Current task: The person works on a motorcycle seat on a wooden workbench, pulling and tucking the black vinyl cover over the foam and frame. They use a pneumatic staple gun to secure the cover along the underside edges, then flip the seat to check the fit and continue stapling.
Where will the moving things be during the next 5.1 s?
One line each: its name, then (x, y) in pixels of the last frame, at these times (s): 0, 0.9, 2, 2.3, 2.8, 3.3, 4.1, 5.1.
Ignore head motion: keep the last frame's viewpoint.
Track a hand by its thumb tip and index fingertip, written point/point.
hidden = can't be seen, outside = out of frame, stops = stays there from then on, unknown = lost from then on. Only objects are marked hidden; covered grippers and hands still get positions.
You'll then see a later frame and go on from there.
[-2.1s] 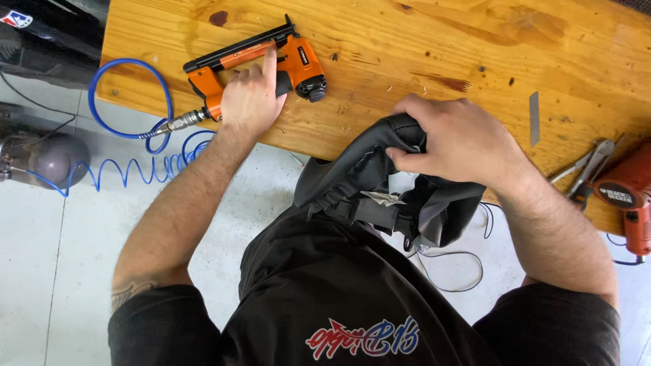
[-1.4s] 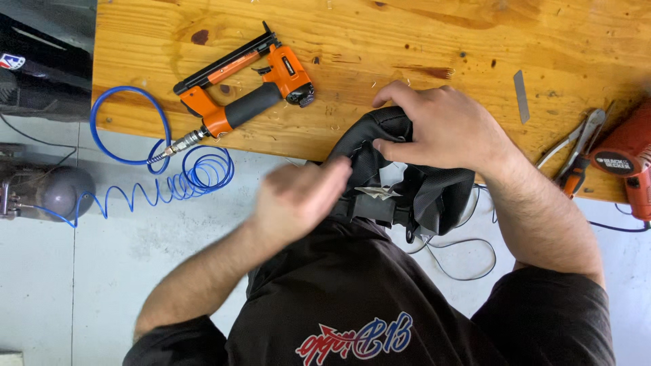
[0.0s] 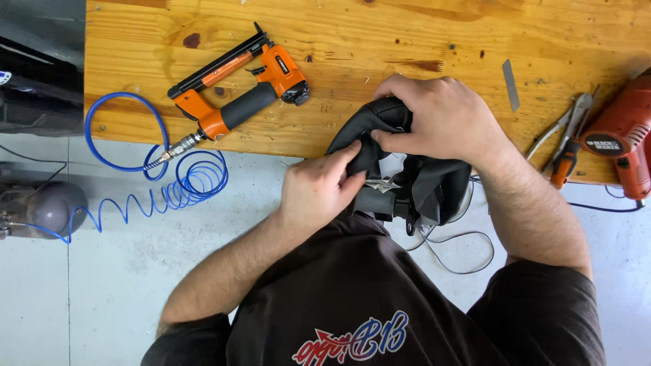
left hand: (359, 171)/(359, 149) (349, 150)/(333, 176) (373, 161)/(380, 143) (376, 160)/(371, 152) (376, 149)/(365, 156) (380, 157)/(372, 133) (354, 151)/(360, 143) (371, 166)/(378, 149)
right hand: (377, 138)/(383, 103) (373, 129)/(366, 116) (383, 156)/(389, 159) (390, 152)/(404, 128) (402, 133)/(409, 135) (409, 138)/(404, 131) (396, 129)/(405, 132) (383, 139)/(396, 146)

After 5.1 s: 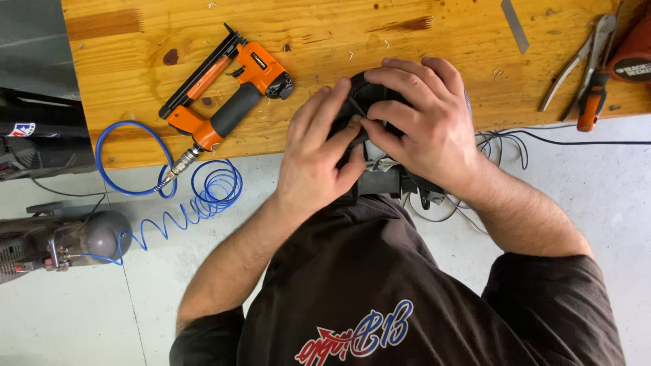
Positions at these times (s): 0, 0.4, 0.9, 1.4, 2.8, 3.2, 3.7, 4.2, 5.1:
black vinyl-covered motorcycle seat: (384, 144) (379, 145) (385, 132) (378, 127) (372, 129) (372, 132) (372, 138) (371, 134) (378, 126)
left hand: (357, 148)/(361, 128) (348, 102)/(347, 85) (343, 114)/(348, 105) (334, 115)/(354, 106) (349, 110)/(366, 105) (362, 107)/(360, 92) (351, 113)/(360, 109) (359, 118)/(356, 111) (356, 118)/(345, 109)
right hand: (362, 116)/(376, 121) (380, 118)/(377, 119) (370, 106)/(378, 103) (375, 96)/(380, 106) (365, 115)/(377, 110) (391, 97)/(394, 117) (361, 120)/(371, 122) (372, 118)/(386, 131) (366, 107)/(395, 132)

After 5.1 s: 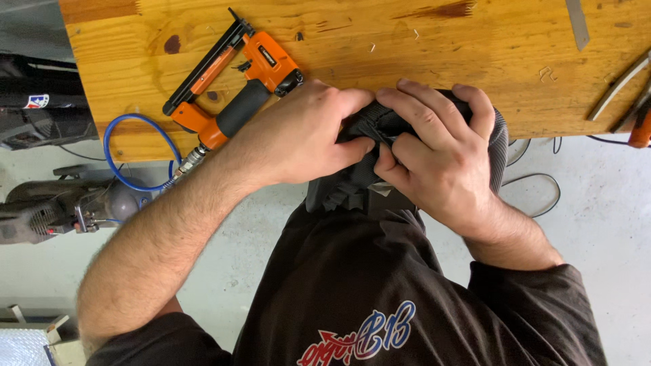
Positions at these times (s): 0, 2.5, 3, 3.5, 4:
black vinyl-covered motorcycle seat: (392, 158) (408, 180) (405, 175) (400, 201) (412, 175)
left hand: (368, 146)/(356, 133) (362, 126)/(342, 113) (359, 123)/(346, 104) (354, 163)/(370, 144) (368, 153)/(374, 149)

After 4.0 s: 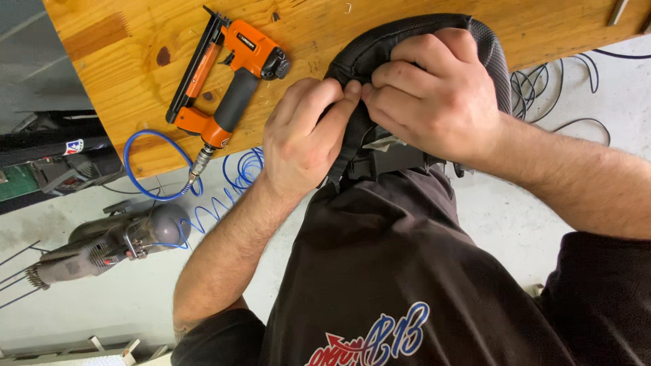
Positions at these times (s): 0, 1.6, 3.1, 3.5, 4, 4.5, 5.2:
black vinyl-covered motorcycle seat: (407, 112) (403, 115) (380, 111) (412, 106) (414, 106) (415, 105) (423, 90)
left hand: (352, 96)/(359, 92) (358, 83)/(324, 62) (343, 139)/(345, 127) (314, 134)/(316, 123) (344, 166)/(330, 146) (344, 159)/(327, 154) (346, 181)/(325, 144)
right hand: (362, 85)/(384, 102) (369, 90)/(382, 49) (404, 112)/(412, 12) (492, 107)/(507, 54) (462, 151)/(518, 78) (474, 130)/(519, 77) (513, 128)/(501, 139)

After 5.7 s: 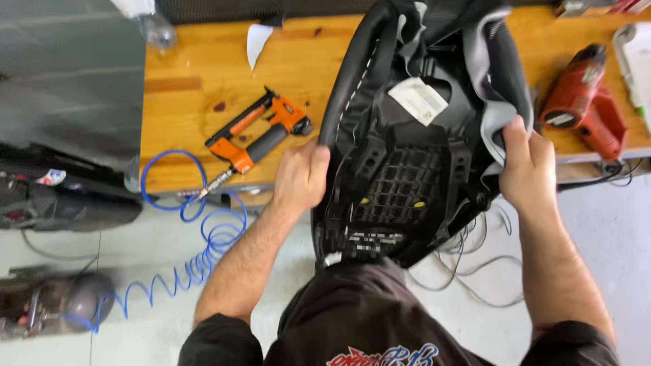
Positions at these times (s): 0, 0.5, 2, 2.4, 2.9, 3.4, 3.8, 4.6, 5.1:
black vinyl-covered motorcycle seat: (412, 147) (400, 130) (388, 157) (395, 183) (401, 197) (401, 184) (430, 178) (407, 175) (394, 185)
left hand: (322, 151)/(321, 166) (334, 103)/(333, 130) (336, 106)/(331, 131) (396, 107)/(369, 126) (425, 136)/(387, 149) (432, 128)/(391, 139) (451, 134)/(407, 140) (420, 132)/(409, 102) (348, 102)/(357, 104)
right hand: (516, 122)/(506, 156) (488, 84)/(483, 122) (455, 79)/(447, 92) (480, 161)/(464, 162) (467, 211)/(456, 207) (473, 205)/(463, 204) (488, 179)/(496, 188) (480, 148)/(489, 137) (471, 165)/(472, 142)

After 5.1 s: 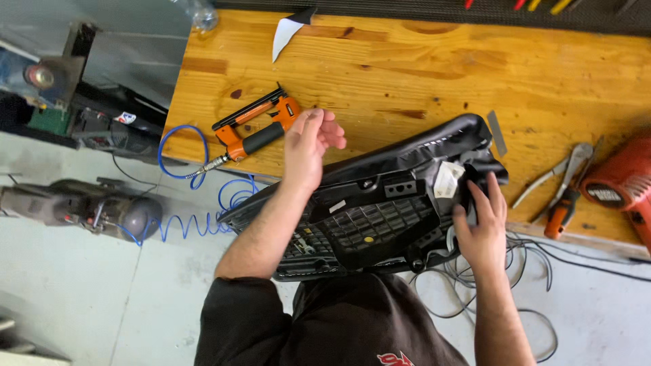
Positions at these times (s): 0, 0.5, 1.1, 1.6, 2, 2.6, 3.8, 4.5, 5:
orange pneumatic staple gun: (257, 125) (257, 125) (257, 125) (257, 125) (257, 125) (257, 125) (257, 125) (257, 125) (245, 90)
black vinyl-covered motorcycle seat: (371, 208) (368, 208) (380, 224) (390, 224) (388, 219) (365, 274) (365, 219) (421, 198) (413, 203)
left hand: (322, 119)/(334, 122) (294, 174)/(296, 177) (296, 159)/(295, 158) (243, 180)/(217, 156) (225, 155)/(204, 133) (294, 288)/(294, 242) (292, 233)/(283, 216) (269, 149)/(250, 120) (242, 118)/(227, 111)
right hand: (460, 213)/(470, 188) (474, 222)/(479, 201) (476, 226)/(485, 214) (483, 227)/(492, 214) (481, 224)/(501, 206) (449, 268)/(439, 261) (488, 256)/(474, 244) (505, 231)/(499, 220) (506, 231)/(499, 220)

